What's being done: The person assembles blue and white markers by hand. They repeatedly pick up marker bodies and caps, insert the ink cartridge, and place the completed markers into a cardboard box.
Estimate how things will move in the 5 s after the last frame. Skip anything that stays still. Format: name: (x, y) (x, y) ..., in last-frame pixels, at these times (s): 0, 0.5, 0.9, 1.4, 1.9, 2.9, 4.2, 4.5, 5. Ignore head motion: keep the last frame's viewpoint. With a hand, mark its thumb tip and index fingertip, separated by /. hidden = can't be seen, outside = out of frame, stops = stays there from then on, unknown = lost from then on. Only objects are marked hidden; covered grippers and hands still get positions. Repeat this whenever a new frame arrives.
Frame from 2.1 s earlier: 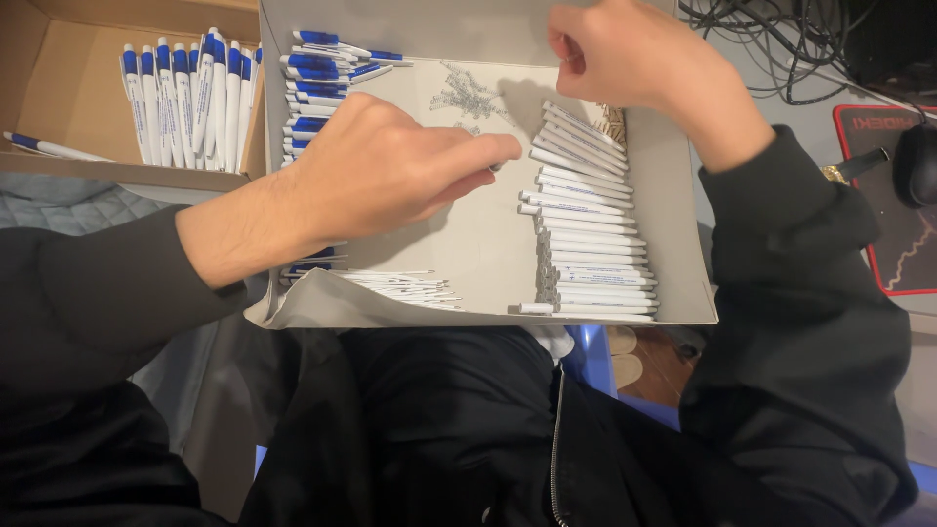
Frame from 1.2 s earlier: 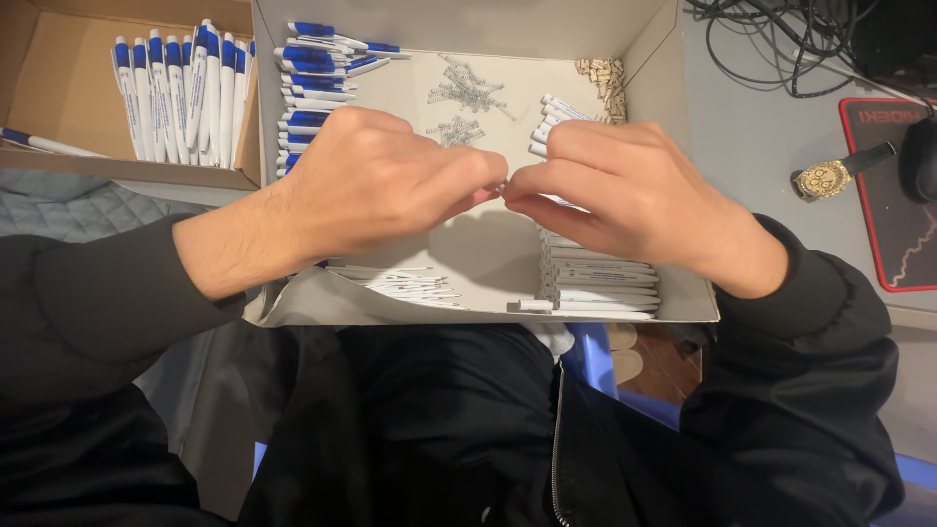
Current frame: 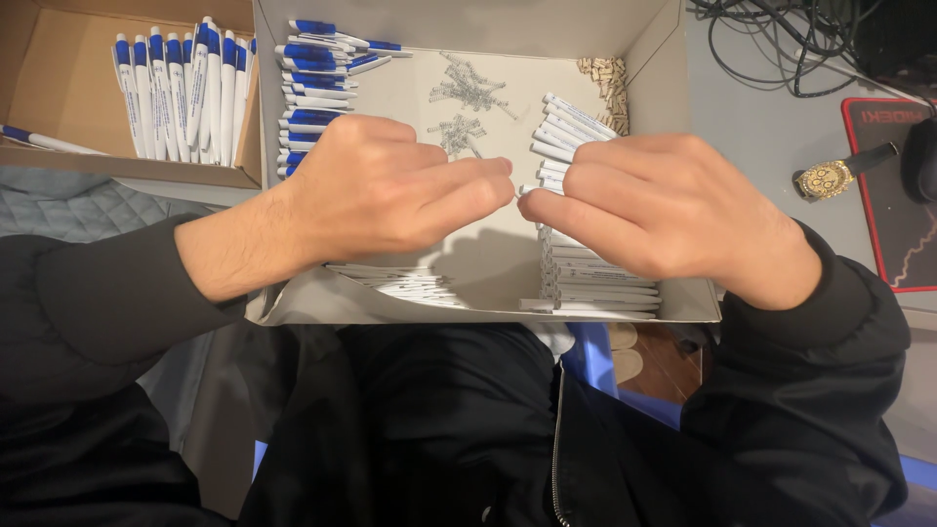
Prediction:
white pen barrel: hidden hidden (496, 177) (492, 177) (494, 175) (457, 128) (449, 109) (483, 146) (554, 182)
thin white ink refill: (517, 195) hidden hidden hidden (510, 161) (520, 148) (569, 75) (630, 57) (680, 66)
left hand: (469, 160)/(491, 182) (491, 178)/(494, 177) (503, 177)/(478, 163) (500, 175)/(479, 159) (497, 173)/(478, 158) (475, 97)/(474, 133) (449, 126)/(428, 104) (494, 167)/(482, 153) (601, 196)/(607, 199)
right hand: (572, 165)/(545, 190) (565, 151)/(508, 165) (532, 179)/(536, 174) (515, 168)/(518, 163) (529, 142)/(533, 143) (532, 157)/(533, 155) (600, 129)/(605, 162) (653, 105)/(627, 121) (702, 106)/(666, 120)

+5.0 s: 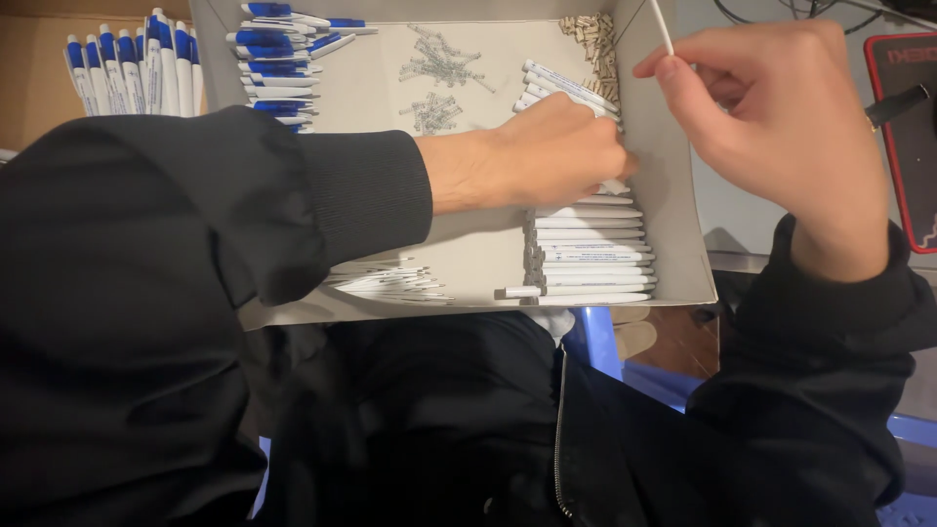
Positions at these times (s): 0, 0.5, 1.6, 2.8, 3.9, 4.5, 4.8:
white pen barrel: (536, 161) (599, 186) (571, 124) (295, 149) (343, 155) (395, 169) (395, 171)
thin white ink refill: (659, 21) (667, 26) (702, 10) (503, 156) (500, 161) (495, 178) (496, 174)
small metal spring: hidden hidden hidden (403, 141) (464, 153) (454, 175) (453, 173)
left hand: (588, 172)/(596, 174) (592, 171)/(602, 192) (564, 134)/(573, 128) (375, 136)/(382, 133) (411, 179)/(419, 123) (425, 194)/(440, 153) (422, 198)/(436, 161)
right hand: (685, 65)/(648, 84) (685, 69)/(653, 90) (690, 63)/(664, 102) (542, 178)/(581, 199) (543, 180)/(572, 202) (537, 189)/(572, 210) (538, 190)/(577, 209)

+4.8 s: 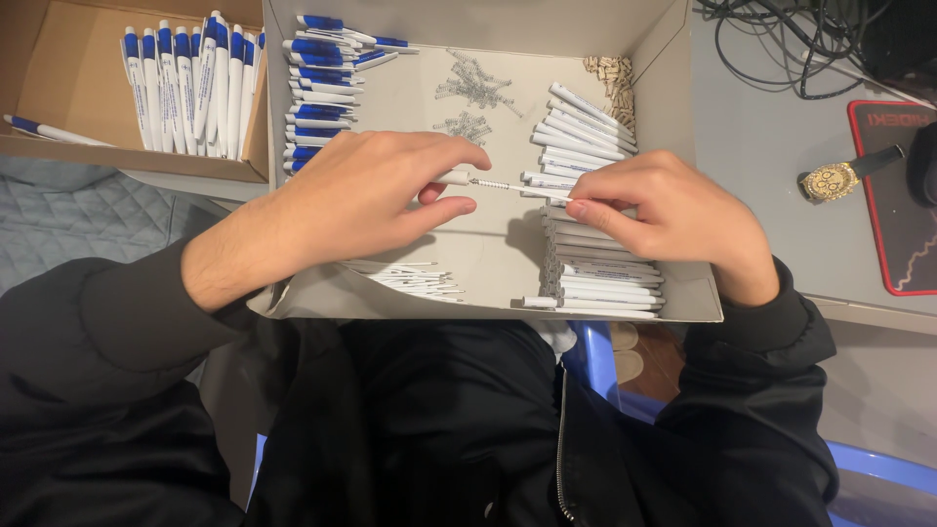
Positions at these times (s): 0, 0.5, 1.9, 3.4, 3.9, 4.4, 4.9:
white pen barrel: (444, 177) (467, 196) (479, 201) (478, 224) (462, 234) (465, 232) (503, 196)
thin white ink refill: (533, 189) (529, 196) (503, 184) hidden hidden hidden hidden
small beige click insert: hidden hidden (520, 180) (507, 203) (506, 199) (508, 196) (512, 189)
left hand: (468, 203)/(481, 171) (480, 210)/(499, 192) (488, 217)/(502, 180) (493, 236)/(495, 198) (494, 229)/(494, 194) (498, 228)/(497, 194) (508, 212)/(493, 177)
right hand: (572, 206)/(605, 226) (568, 203)/(599, 221) (532, 184)/(521, 177) (522, 200)/(519, 198) (522, 199)/(522, 199) (523, 200)/(523, 195) (523, 197)/(516, 184)

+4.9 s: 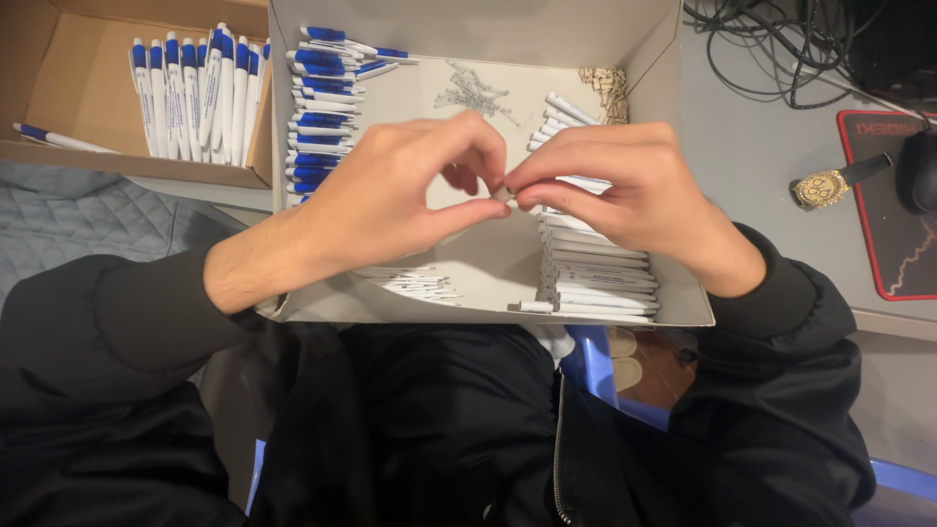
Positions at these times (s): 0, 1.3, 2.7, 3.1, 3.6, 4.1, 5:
white pen barrel: (501, 198) (582, 166) (557, 181) (560, 190) (562, 188) (565, 192) (571, 197)
blue and white pen cap: hidden hidden hidden hidden (451, 153) (483, 185) (494, 195)
small beige click insert: (509, 190) (527, 148) hidden (516, 183) (517, 179) (519, 185) hidden
left hand: (506, 213)/(491, 179) outside (322, 55)/(322, 46) (311, 35)/(313, 36) (453, 163)/(462, 145) (484, 198)/(490, 183) (496, 206)/(510, 198)
right hand: (520, 198)/(513, 186) (557, 168)/(532, 149) (549, 189)/(511, 170) (547, 200)/(508, 179) (547, 196)/(521, 178) (545, 201)/(535, 193) (542, 211)/(526, 191)

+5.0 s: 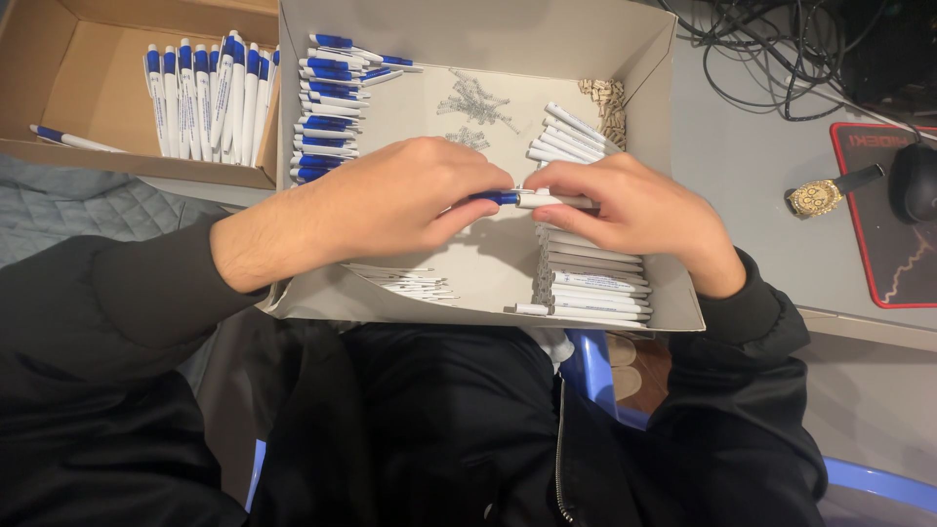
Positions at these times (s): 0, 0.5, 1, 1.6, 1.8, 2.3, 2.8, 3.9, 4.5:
white pen barrel: (568, 202) (567, 203) (572, 197) (569, 207) (570, 208) (514, 191) (510, 211) (507, 210) (513, 205)
blue and white pen cap: (493, 198) (510, 203) (516, 192) (513, 201) (511, 204) (414, 192) (421, 212) (426, 213) (430, 209)
left hand: (495, 209)/(508, 201) (505, 212)/(500, 225) (511, 197)/(532, 195) (513, 206)/(536, 201) (516, 207)/(536, 201) (431, 198)/(453, 194) (441, 214)/(456, 215) (457, 241)/(459, 211) (452, 221)/(455, 220)
right hand: (540, 215)/(525, 196) (546, 212)/(553, 202) (554, 200)/(554, 204) (548, 208)/(543, 217) (544, 211)/(538, 212) (589, 192)/(573, 184) (571, 213)/(562, 215) (566, 200)/(570, 234) (568, 214)/(551, 208)

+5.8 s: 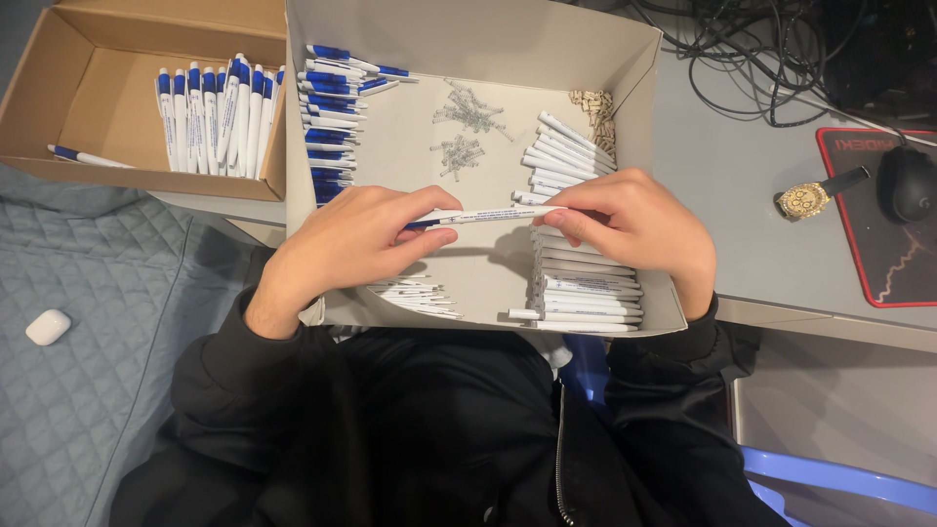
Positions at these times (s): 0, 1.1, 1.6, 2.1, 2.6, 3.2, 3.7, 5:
right hand: (549, 211)/(542, 231) (549, 207)/(556, 242) (547, 208)/(568, 248) (549, 220)/(539, 227) (548, 221)/(538, 229) (547, 215)/(557, 243) (547, 217)/(550, 239) (548, 217)/(550, 239)

